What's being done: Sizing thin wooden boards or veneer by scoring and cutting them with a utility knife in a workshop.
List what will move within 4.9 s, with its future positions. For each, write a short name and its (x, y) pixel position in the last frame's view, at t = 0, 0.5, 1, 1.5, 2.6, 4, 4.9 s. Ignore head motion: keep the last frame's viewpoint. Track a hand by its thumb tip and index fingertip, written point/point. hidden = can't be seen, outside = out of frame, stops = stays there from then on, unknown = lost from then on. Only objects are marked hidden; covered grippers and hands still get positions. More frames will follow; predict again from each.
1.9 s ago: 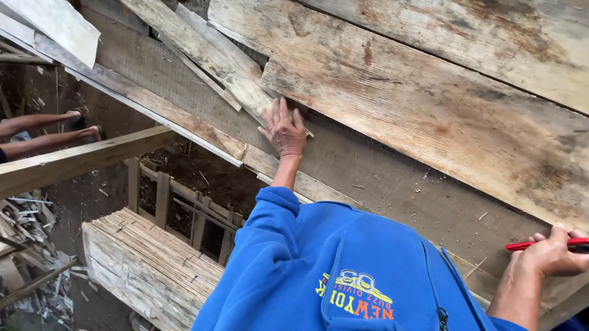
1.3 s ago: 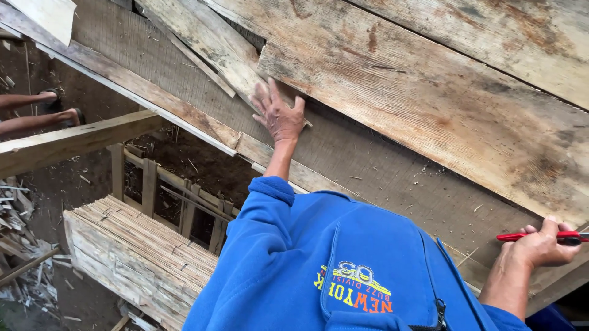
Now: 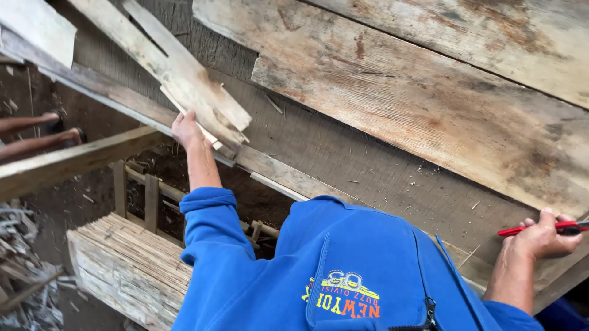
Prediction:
red utility knife: (548, 229) (549, 225) (537, 228) (525, 229) (546, 224) (554, 245) (574, 241)
wide notched veneer sheet: (405, 99) (394, 87) (411, 101) (406, 95) (411, 83) (403, 101) (435, 113)
bunch of long veneer offcuts: (161, 57) (215, 108) stops
left hand: (197, 112)/(187, 113) (305, 73)/(272, 61) (296, 63)/(261, 60) (303, 62)/(265, 58) (458, 82)/(461, 48) (482, 125)/(494, 94) (563, 148)/(570, 97)
right hand: (546, 216)/(564, 223) (541, 209)/(557, 219) (538, 209)/(559, 220) (538, 211)/(539, 223) (539, 202)/(556, 212) (547, 228)/(550, 235) (557, 233)/(564, 240)

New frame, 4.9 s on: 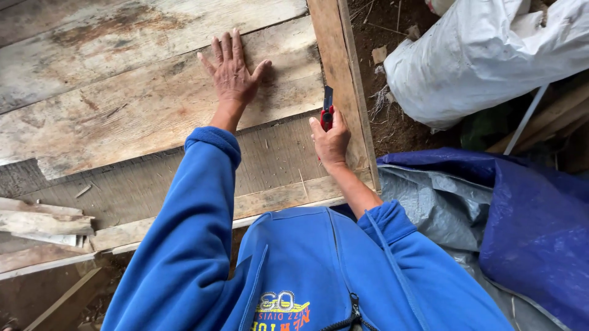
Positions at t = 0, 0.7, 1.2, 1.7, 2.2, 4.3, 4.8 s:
red utility knife: (327, 115) (299, 142) (287, 88) (274, 68) (274, 71) (284, 103) (290, 120)
wide notched veneer sheet: (152, 106) (114, 133) (135, 123) (153, 124) (151, 125) hidden hidden
left hand: (269, 63)/(235, 32) (245, 85)/(229, 59) (259, 78)/(245, 56) (266, 77)/(252, 57) (261, 79)/(249, 62) unknown
right hand: (313, 119)/(322, 119) (290, 149)/(293, 134) (286, 98)/(292, 72) (279, 78)/(273, 51) (277, 79)/(271, 64) (293, 118)/(285, 93) (298, 132)/(290, 108)

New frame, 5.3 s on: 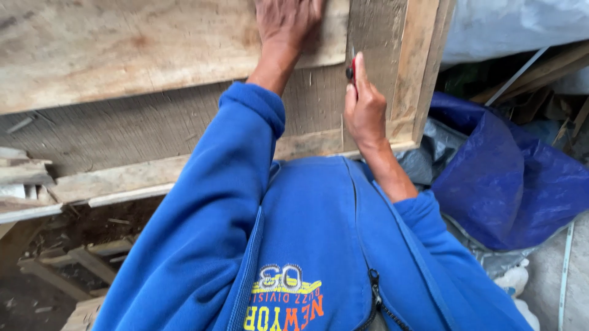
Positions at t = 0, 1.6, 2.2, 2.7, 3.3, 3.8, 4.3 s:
red utility knife: (352, 70) outside (346, 18) (349, 42) (351, 48) (347, 54) (370, 85)
wide notched veneer sheet: (152, 48) (143, 30) (145, 35) (134, 26) (118, 13) (30, 23) (40, 28)
right hand: (355, 88)/(362, 57) (353, 11)/outside (350, 42)/(358, 4) (352, 63)/(359, 29) (352, 74)/(359, 39) (347, 79)/(351, 45) (364, 95)/(377, 68)

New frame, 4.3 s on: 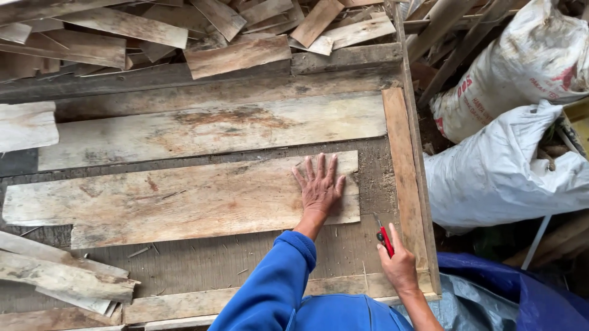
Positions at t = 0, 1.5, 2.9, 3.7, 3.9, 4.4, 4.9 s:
red utility knife: (385, 239) (378, 219) (312, 162) (203, 39) (215, 52) (256, 131) (309, 214)
wide notched veneer sheet: (189, 200) (206, 200) (207, 194) (196, 196) (195, 198) (199, 201) (194, 187)
short narrow veneer strip: hidden outside outside (201, 21) (213, 23) (226, 114) (249, 170)
left hand: (345, 178)/(335, 155) (344, 178)/(331, 155) (192, 184)/(168, 174) (193, 180)/(169, 171) (193, 181)/(168, 171) (194, 181)/(169, 171) (230, 190)/(212, 173)
right hand: (381, 246)/(387, 227) (365, 221)/(367, 222) (295, 164)/(301, 160) (191, 26)/(196, 33) (204, 36)/(208, 38) (244, 136)/(253, 134) (292, 216)/(302, 215)

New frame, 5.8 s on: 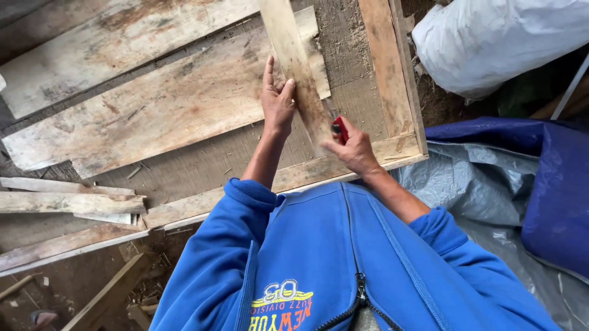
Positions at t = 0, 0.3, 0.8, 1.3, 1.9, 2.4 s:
red utility knife: (338, 127) (345, 125) (323, 125) (334, 111) (345, 113) (333, 123)
short narrow veneer strip: (296, 66) (295, 72) (275, 41) (285, 52) (307, 44) (317, 44)
left hand: (294, 81)/(272, 58) (302, 78)/(271, 56) (294, 69)/(280, 51) (293, 63)/(265, 39) (316, 67)/(293, 33) (313, 68)/(293, 37)
right hand: (321, 143)/(331, 114) (330, 135)/(335, 116) (314, 132)/(319, 101) (322, 120)/(329, 126) (334, 115)/(341, 123) (321, 133)/(340, 108)

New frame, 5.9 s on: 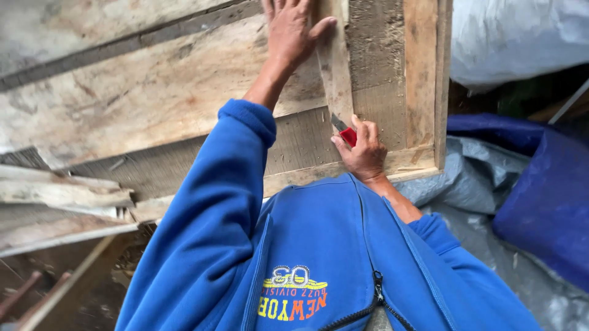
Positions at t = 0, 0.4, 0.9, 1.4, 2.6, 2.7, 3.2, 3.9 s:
short narrow veneer strip: (335, 55) (334, 59) (329, 66) (331, 63) stops

